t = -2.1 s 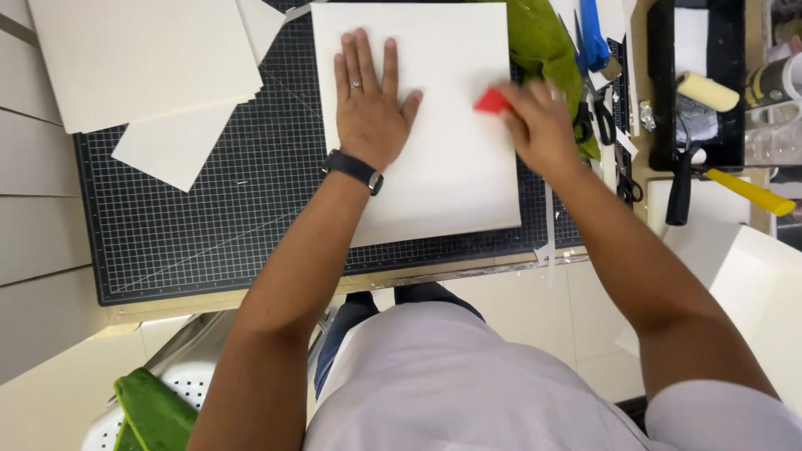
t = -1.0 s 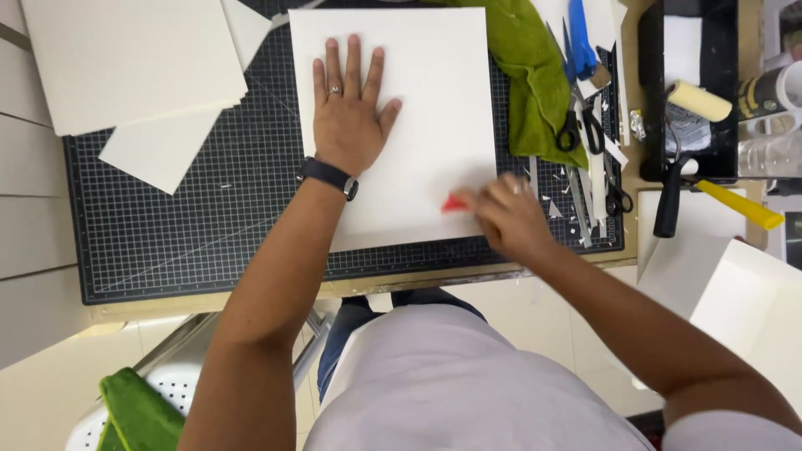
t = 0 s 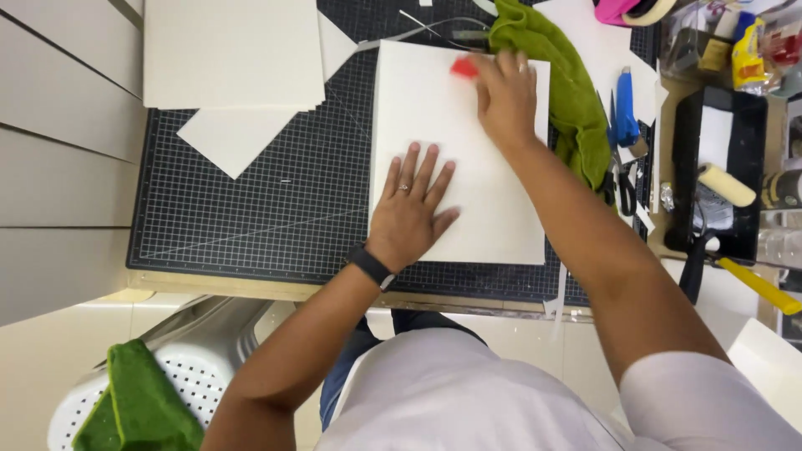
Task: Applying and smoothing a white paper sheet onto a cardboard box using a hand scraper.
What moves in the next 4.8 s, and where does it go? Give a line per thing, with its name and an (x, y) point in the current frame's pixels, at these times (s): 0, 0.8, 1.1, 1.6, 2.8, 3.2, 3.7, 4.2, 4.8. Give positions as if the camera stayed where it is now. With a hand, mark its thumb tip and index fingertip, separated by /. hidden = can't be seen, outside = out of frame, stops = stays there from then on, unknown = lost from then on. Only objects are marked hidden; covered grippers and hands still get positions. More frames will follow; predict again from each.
red plastic scraper: (466, 66) (434, 44) (419, 43) (401, 47) (399, 75) (383, 196) (373, 177) (387, 217) (386, 204)
white paper-covered cardboard box: (460, 157) (457, 159) (456, 158) (459, 160) (452, 164) (453, 164) (456, 163) (446, 185) (460, 187)
left hand: (460, 214)/(454, 164) (458, 214)/(453, 164) (458, 214)/(452, 164) (458, 213)/(453, 162) (429, 295)/(437, 248) (425, 295)/(435, 253) (431, 300)/(433, 254) (386, 277)/(400, 266) (357, 156)/(401, 150)
right hand: (487, 87)/(466, 65) (455, 58)/(440, 37) (445, 57)/(425, 37) (423, 52)/(404, 35) (418, 87)/(402, 72) (412, 193)/(381, 183) (394, 179)/(373, 171) (415, 211)/(383, 200) (413, 209)/(385, 203)

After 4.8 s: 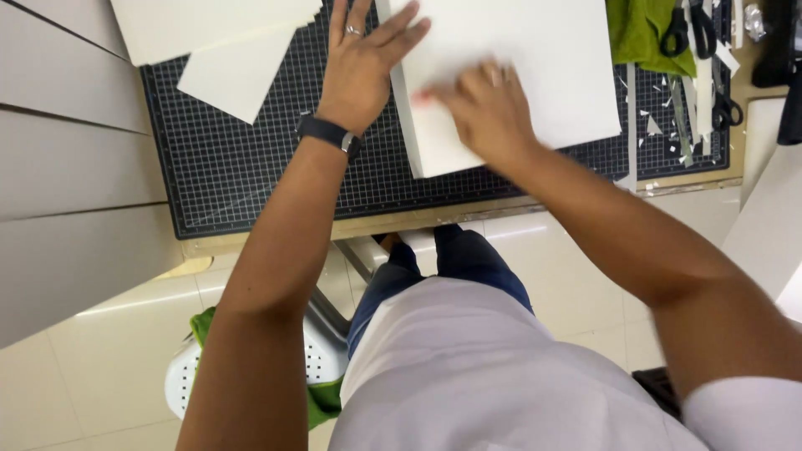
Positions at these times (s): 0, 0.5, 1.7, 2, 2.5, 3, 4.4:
red plastic scraper: (425, 96) (419, 100) outside (446, 49) (577, 63) (438, 153) (584, 82)
white paper-covered cardboard box: (508, 53) (506, 56) (479, 33) (488, 19) (492, 38) (495, 36) (484, 32)
left hand: (377, 51)/(428, 24) (378, 50)/(424, 24) (404, 168)/(428, 138) (408, 162)/(434, 135) (397, 148)/(435, 126) (406, 146)/(434, 130) (400, 149)/(432, 135)
right hand: (458, 94)/(424, 95) (465, 110)/(419, 106) outside (471, 58)/(451, 32) (573, 92)/(569, 76) (480, 165)/(471, 141) (567, 118)/(576, 88)

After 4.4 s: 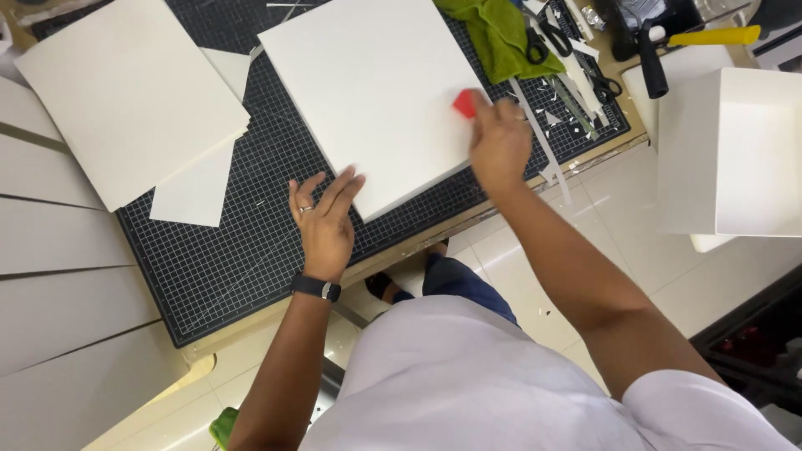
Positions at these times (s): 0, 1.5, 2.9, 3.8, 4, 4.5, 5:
red plastic scraper: (466, 104) (394, 167) (367, 203) (351, 199) (356, 208) (385, 164) (481, 127)
white paper-covered cardboard box: (373, 94) (382, 88) (388, 93) (390, 90) (384, 93) (386, 88) (370, 90)
left hand: (342, 200)/(363, 181) (366, 121)/(362, 99) (364, 120)/(358, 95) (366, 122)/(352, 97) (366, 123)/(352, 98) (359, 129)/(351, 97) (357, 132)/(349, 98)
right hand: (467, 134)/(461, 110) (428, 155)/(396, 163) (405, 180)/(360, 191) (390, 174)/(352, 189) (396, 182)/(359, 197) (424, 171)/(393, 155) (488, 136)/(479, 117)

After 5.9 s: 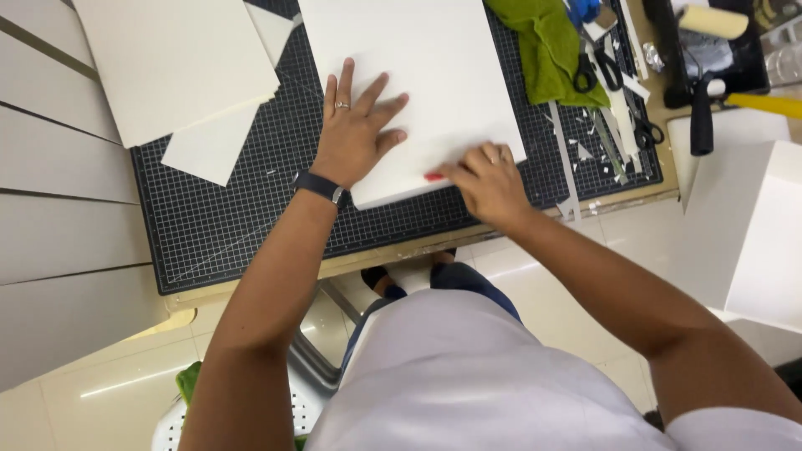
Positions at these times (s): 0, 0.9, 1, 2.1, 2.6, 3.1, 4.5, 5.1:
red plastic scraper: (436, 175) (410, 183) (401, 169) (486, 131) (427, 151) (379, 173) (468, 160) (441, 156)
left hand: (407, 134)/(407, 99) (406, 137)/(406, 102) (406, 137)/(406, 102) (397, 123)/(402, 100) (401, 129)/(402, 100) (402, 127)/(403, 98) (408, 126)/(444, 118) (406, 120)/(443, 118)
right hand: (461, 163)/(433, 163) (442, 172)/(408, 176) (436, 168)/(402, 172) (491, 149)/(480, 122) (452, 180)/(428, 147) (428, 187)/(397, 158) (491, 146)/(464, 151) (469, 153)/(439, 154)

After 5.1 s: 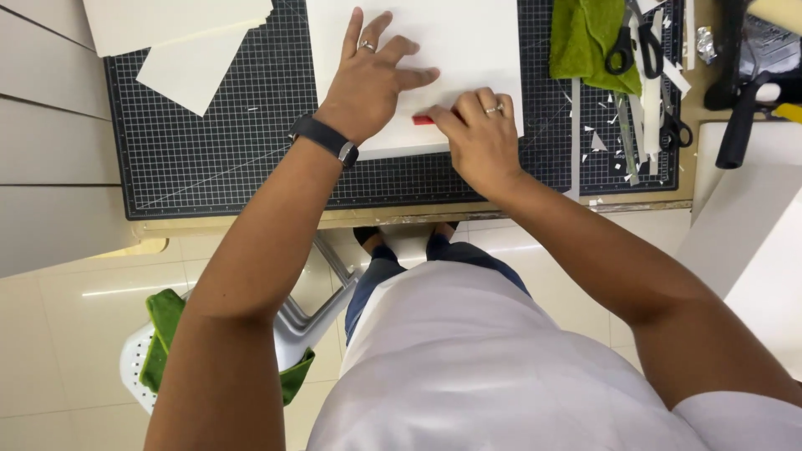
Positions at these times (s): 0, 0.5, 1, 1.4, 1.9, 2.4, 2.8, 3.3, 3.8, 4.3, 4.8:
red plastic scraper: (425, 120) (401, 120) (332, 129) (359, 120) (344, 118) (509, 100) outside (509, 63) outside outside outside
white paper-covered cardboard box: (416, 45) (413, 44) (410, 47) (408, 42) (399, 14) (403, 10) (409, 0) outside stops
left hand: (394, 71)/(436, 75) (388, 66)/(434, 75) (360, 76)/(376, 49) (362, 75)/(379, 50) (358, 78)/(376, 48) (472, 165)/(492, 117) (486, 160)/(503, 115) (501, 141)/(507, 100) (504, 134)/(513, 98) (505, 132)/(515, 93) (496, 129)/(509, 92)
right hand: (456, 122)/(422, 118) (436, 127)/(397, 123) (380, 138)/(347, 116) (404, 148)/(381, 124) (403, 148)/(364, 105) (526, 109)/(514, 88) outside (529, 63)/(508, 59) outside outside outside

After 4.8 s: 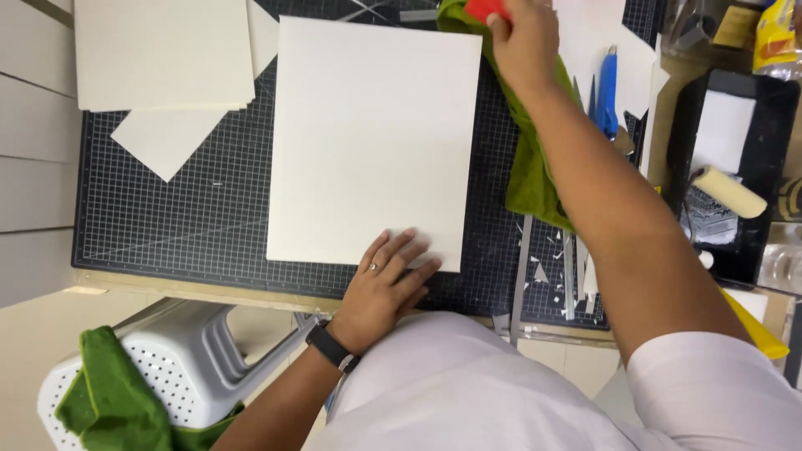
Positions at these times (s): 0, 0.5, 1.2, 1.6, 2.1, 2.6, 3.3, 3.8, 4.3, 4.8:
red plastic scraper: (485, 9) (489, 96) (403, 74) (441, 248) (416, 103) (416, 66) (441, 204) (435, 156) (450, 203) (456, 233)
white paper-covered cardboard box: (372, 145) (345, 155) (323, 190) (321, 189) (323, 197) (319, 187) stops
left hand: (424, 286)/(437, 261) (279, 245)/(283, 207) (410, 214)/(401, 167) (394, 189)/(377, 142) stops
right hand: (497, 17)/outside (489, 105)/(481, 81) (415, 80)/(400, 55) (458, 234)/(433, 231) (428, 103)/(412, 87) (425, 87)/(423, 61) (448, 195)/(437, 183) (445, 165)/(435, 149) (457, 207)/(447, 196) (464, 223)/(452, 216)

